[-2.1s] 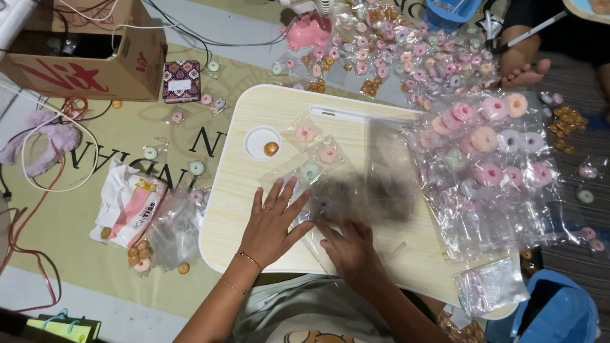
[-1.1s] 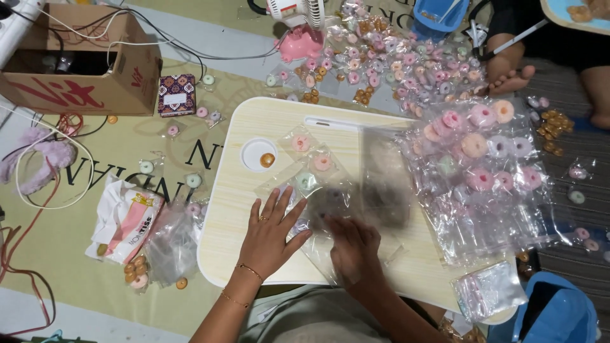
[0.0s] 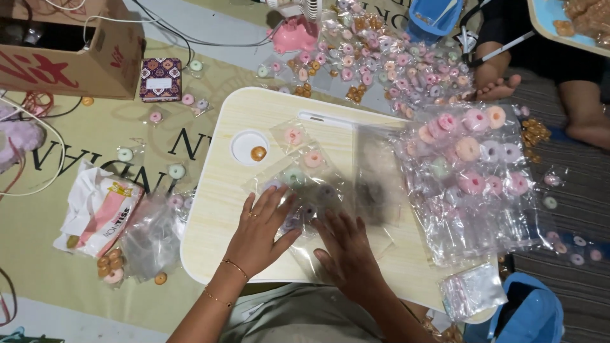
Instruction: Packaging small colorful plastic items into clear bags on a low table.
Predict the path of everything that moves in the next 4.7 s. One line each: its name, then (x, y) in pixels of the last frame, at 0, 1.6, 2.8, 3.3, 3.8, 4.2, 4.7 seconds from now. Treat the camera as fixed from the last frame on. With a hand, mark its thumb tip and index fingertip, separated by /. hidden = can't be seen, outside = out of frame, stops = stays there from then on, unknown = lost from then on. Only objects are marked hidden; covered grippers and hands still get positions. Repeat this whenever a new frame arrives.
stack of filled donut bags: (472, 179) (472, 179) (422, 207) (437, 194) (469, 166) stops
left hand: (299, 232)/(293, 195) (303, 224)/(296, 188) (263, 251)/(257, 213) (290, 230)/(286, 195) (309, 223)/(301, 186) (316, 235)/(307, 192) (273, 179)/(264, 151)
right hand: (316, 254)/(316, 222) outside (488, 130)/(485, 136) unknown

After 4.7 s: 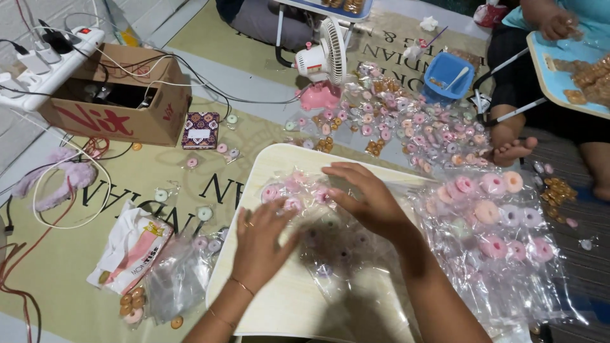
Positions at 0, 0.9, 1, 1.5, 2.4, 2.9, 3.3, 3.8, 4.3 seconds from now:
clear bag of pastel donuts: (343, 255) (343, 255) (343, 255) (343, 255) (343, 255) (360, 247) (352, 252) (356, 257) (356, 252)
wrapped peach donut: hidden hidden hidden (338, 264) (286, 258) (419, 290) outside (397, 321) hidden
left hand: (300, 234)/(292, 206) (316, 176)/(308, 175) (337, 217)/(329, 214) (316, 262)/(313, 260) (260, 265)/(259, 265) (380, 298)/(375, 287) (393, 328)/(392, 283) (389, 316)/(395, 284) (386, 320)/(393, 288)
right hand: (330, 194)/(323, 172) (415, 316)/(402, 298) (407, 310)/(396, 286) outside/(346, 319) (358, 180)/(354, 172) (424, 300)/(422, 290) outside outside/(403, 326) outside/(383, 325)

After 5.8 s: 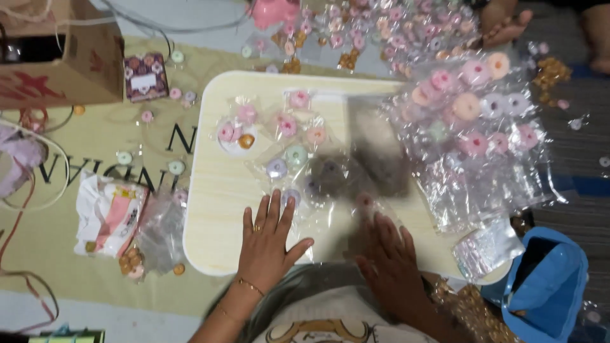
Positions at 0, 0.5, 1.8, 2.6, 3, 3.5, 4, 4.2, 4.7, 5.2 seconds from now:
wrapped pink donut: (299, 99) (299, 99) (360, 220) (411, 250) (363, 245) (339, 220) (343, 211) stops
wrapped pink speckled donut: (287, 125) (287, 125) (287, 125) (287, 125) (287, 125) (287, 125) (287, 125) (287, 125) (298, 126) (412, 243)
left hand: (312, 243)/(289, 198) (303, 243)/(282, 203) (362, 233)/(360, 207) (342, 258)/(340, 218) (341, 246)/(345, 208) (326, 240)/(320, 204) (326, 243)/(324, 209) (324, 243)/(322, 209) (316, 235)/(312, 203) (349, 263)/(339, 246)
right hand: (359, 260)/(373, 222) (389, 224)/(385, 210) (376, 230)/(368, 224) (407, 278)/(407, 248) (363, 264)/(369, 247) (344, 252)/(342, 219) (346, 260)/(345, 227) (372, 272)/(364, 248) (290, 135)/(303, 118) (410, 251)/(404, 238)

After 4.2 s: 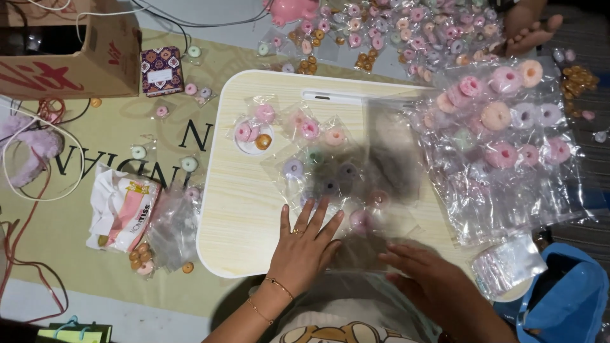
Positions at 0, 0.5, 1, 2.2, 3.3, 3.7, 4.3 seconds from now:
wrapped pink donut: (360, 220) (360, 220) (360, 220) (360, 220) (376, 219) (380, 222) (380, 222)
wrapped pink speckled donut: (308, 128) (317, 126) (430, 252) (335, 232) hidden hidden (336, 233)
left hand: (340, 247)/(340, 212) (332, 240)/(330, 207) (365, 270)/(357, 252) (337, 245)/(335, 208) (353, 251)/(351, 212) (351, 248)/(350, 210) (343, 249)/(328, 209)
right hand: (389, 281)/(381, 255) (309, 135)/(324, 118) (428, 260)/(423, 247) (353, 268)/(347, 247) (359, 249)/(369, 213) (371, 254)/(384, 215) (367, 267)/(367, 234)

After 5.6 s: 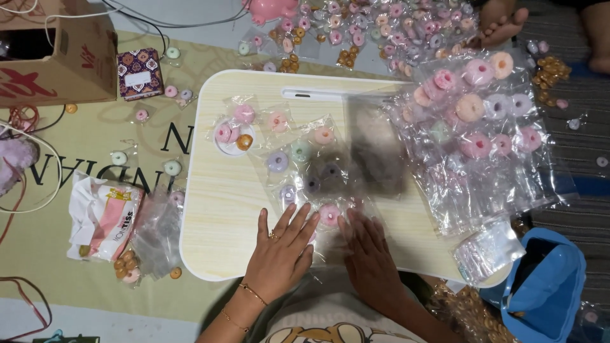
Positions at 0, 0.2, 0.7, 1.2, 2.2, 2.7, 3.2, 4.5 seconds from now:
clear bag of pastel donuts: (319, 191) (319, 191) (321, 192) (322, 194) (314, 209) (316, 242) (380, 185) (503, 111)
stack of filled donut bags: (477, 141) (477, 141) (477, 141) (477, 141) (477, 141) (477, 141) (477, 141) (492, 139)
wrapped peach donut: (356, 205) (356, 206) (356, 207) (354, 214) (351, 226) (355, 262) (414, 210) (543, 136)
wrapped pink donut: (330, 214) (330, 214) (330, 214) (335, 219) (321, 235) (325, 271) (397, 216) (523, 137)
wrapped pink speckled donut: hidden hidden hidden hidden (298, 243) (297, 282) (346, 230) (486, 152)
wrapped lavender donut: (332, 171) (332, 171) (332, 171) (332, 171) (334, 208) (335, 225) (390, 167) (498, 107)
left hand: (311, 251)/(316, 214) (316, 250)/(314, 213) (316, 247)/(317, 211) (311, 247)/(314, 213) (293, 275)/(305, 278) (298, 294)/(302, 251) (342, 271)/(314, 193) (436, 134)/(389, 139)
right hand: (347, 256)/(343, 221) (338, 254)/(345, 218) (329, 268)/(321, 244) (332, 266)/(329, 233) (367, 240)/(373, 250) (362, 252)/(348, 218) (413, 207)/(399, 150) (566, 78)/(517, 97)

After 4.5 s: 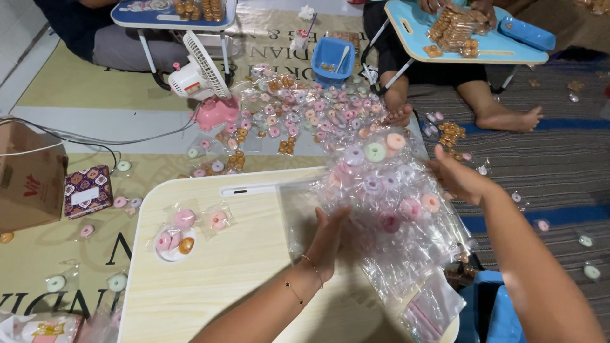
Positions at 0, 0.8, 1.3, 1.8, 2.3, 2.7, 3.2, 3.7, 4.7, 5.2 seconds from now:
clear bag of pastel donuts: (389, 189) (407, 187) (387, 208) (387, 208) (387, 208) (387, 208) (413, 190) (412, 191) (409, 198) (409, 198)
stack of filled donut bags: (393, 210) (399, 203) (382, 220) (382, 220) (382, 220) (382, 220) (401, 203) (399, 202) (392, 209) (392, 209)
wrapped peach donut: (431, 202) (440, 209) (419, 226) (419, 226) (419, 226) (419, 226) (444, 212) (443, 210) (435, 216) (435, 216)
wrapped pink donut: (411, 209) (418, 206) (396, 224) (396, 224) (396, 224) (396, 224) (422, 208) (421, 207) (413, 211) (413, 211)
wrapped pink speckled donut: (390, 222) (391, 206) (371, 222) (371, 222) (371, 222) (371, 222) (397, 208) (399, 207) (389, 208) (389, 208)
wrapped lavender donut: (391, 181) (425, 174) (403, 192) (403, 192) (403, 192) (403, 192) hidden hidden hidden hidden
empty clear plastic bag: hidden hidden (286, 246) (209, 270) (207, 283) (207, 283) (207, 283) (207, 283) (180, 287) (210, 324)
left hand: (347, 210)/(317, 212) (342, 205)/(330, 181) (287, 275)/(286, 271) (236, 301)/(245, 295) outside/(103, 324) (305, 269)/(312, 262) (346, 268)/(342, 250) (323, 264)/(336, 252) (243, 332)/(227, 296) (200, 319)/(173, 286)
right hand: (442, 147)/(419, 160) (473, 164)/(442, 173) (362, 334)/(359, 310) (284, 290)/(286, 262) (291, 272)/(296, 237) (469, 234)/(462, 223) (485, 241)/(477, 241) (463, 252)/(450, 246) unknown

